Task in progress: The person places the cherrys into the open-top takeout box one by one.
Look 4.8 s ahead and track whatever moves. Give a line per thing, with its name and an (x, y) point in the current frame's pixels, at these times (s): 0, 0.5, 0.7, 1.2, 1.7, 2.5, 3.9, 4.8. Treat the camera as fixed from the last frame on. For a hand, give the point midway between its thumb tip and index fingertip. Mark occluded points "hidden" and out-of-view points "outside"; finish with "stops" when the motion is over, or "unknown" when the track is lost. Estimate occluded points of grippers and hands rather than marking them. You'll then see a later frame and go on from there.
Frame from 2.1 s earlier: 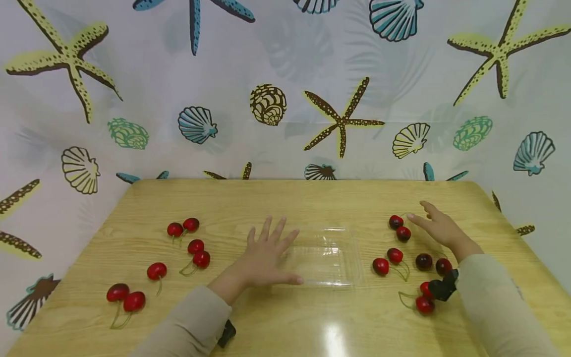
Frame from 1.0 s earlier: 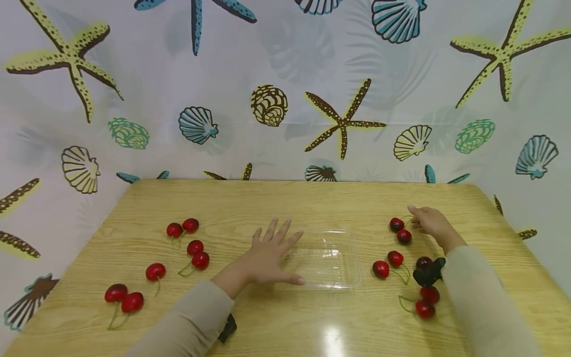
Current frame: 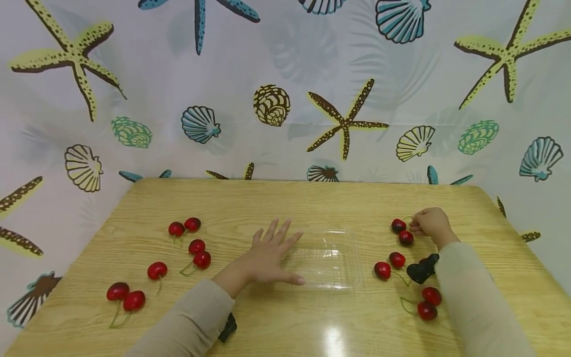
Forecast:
pair of red cherries: (402, 232) (406, 235) (407, 234) (403, 225) (390, 227) (367, 241) (329, 260) (319, 269)
right hand: (385, 213) (387, 213) (387, 212) (389, 204) (376, 206) (356, 217) (319, 232) (303, 240)

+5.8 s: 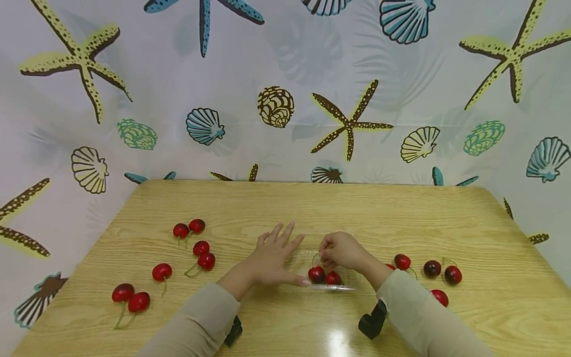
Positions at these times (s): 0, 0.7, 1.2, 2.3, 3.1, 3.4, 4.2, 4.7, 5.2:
right hand: (302, 247) (304, 240) (312, 238) (352, 228) (382, 228) (392, 231) (416, 233) (429, 234) (428, 238)

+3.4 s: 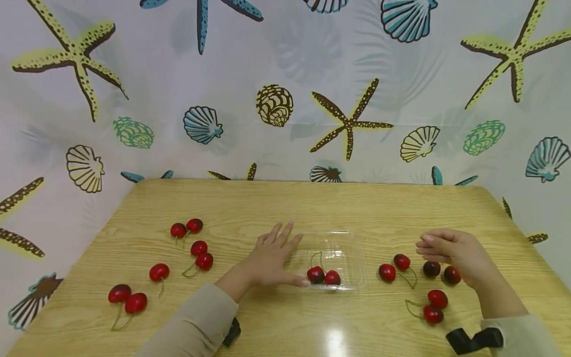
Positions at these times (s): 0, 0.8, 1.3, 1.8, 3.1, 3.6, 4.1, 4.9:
right hand: (392, 231) (416, 233) (428, 235) (428, 238) (418, 245) (414, 246) (418, 248) (426, 239)

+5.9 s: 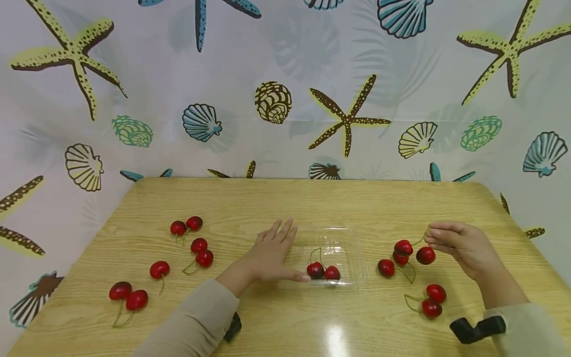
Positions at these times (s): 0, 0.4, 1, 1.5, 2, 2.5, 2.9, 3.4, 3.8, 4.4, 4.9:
pair of dark red cherries: (415, 252) (397, 250) (373, 251) (358, 253) (345, 252) (337, 255) (332, 255) (332, 256) (333, 256) (333, 257) (327, 258)
right hand: (402, 223) (385, 221) (363, 222) (348, 223) (336, 223) (326, 225) (320, 226) stops

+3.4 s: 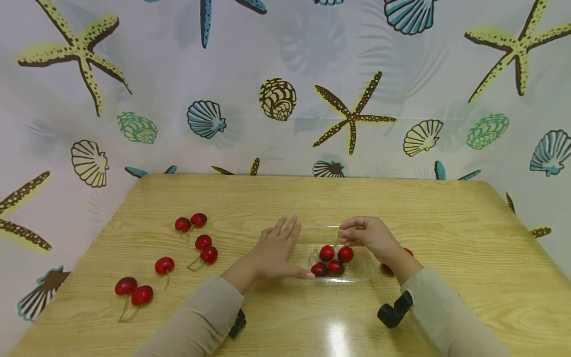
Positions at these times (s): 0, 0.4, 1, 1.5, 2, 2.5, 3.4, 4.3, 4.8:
right hand: (322, 225) (321, 226) (321, 227) (323, 226) (329, 224) (342, 227) (364, 232) (392, 242) (399, 246)

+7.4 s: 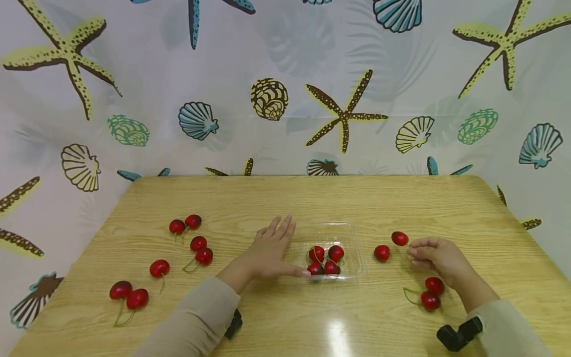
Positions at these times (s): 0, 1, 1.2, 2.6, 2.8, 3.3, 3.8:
pair of red cherries: (391, 246) (380, 232) (376, 228) (337, 232) (334, 232) (332, 233) (328, 237)
right hand: (382, 242) (372, 229) (370, 227) (332, 227) (329, 226) (325, 228) (321, 230)

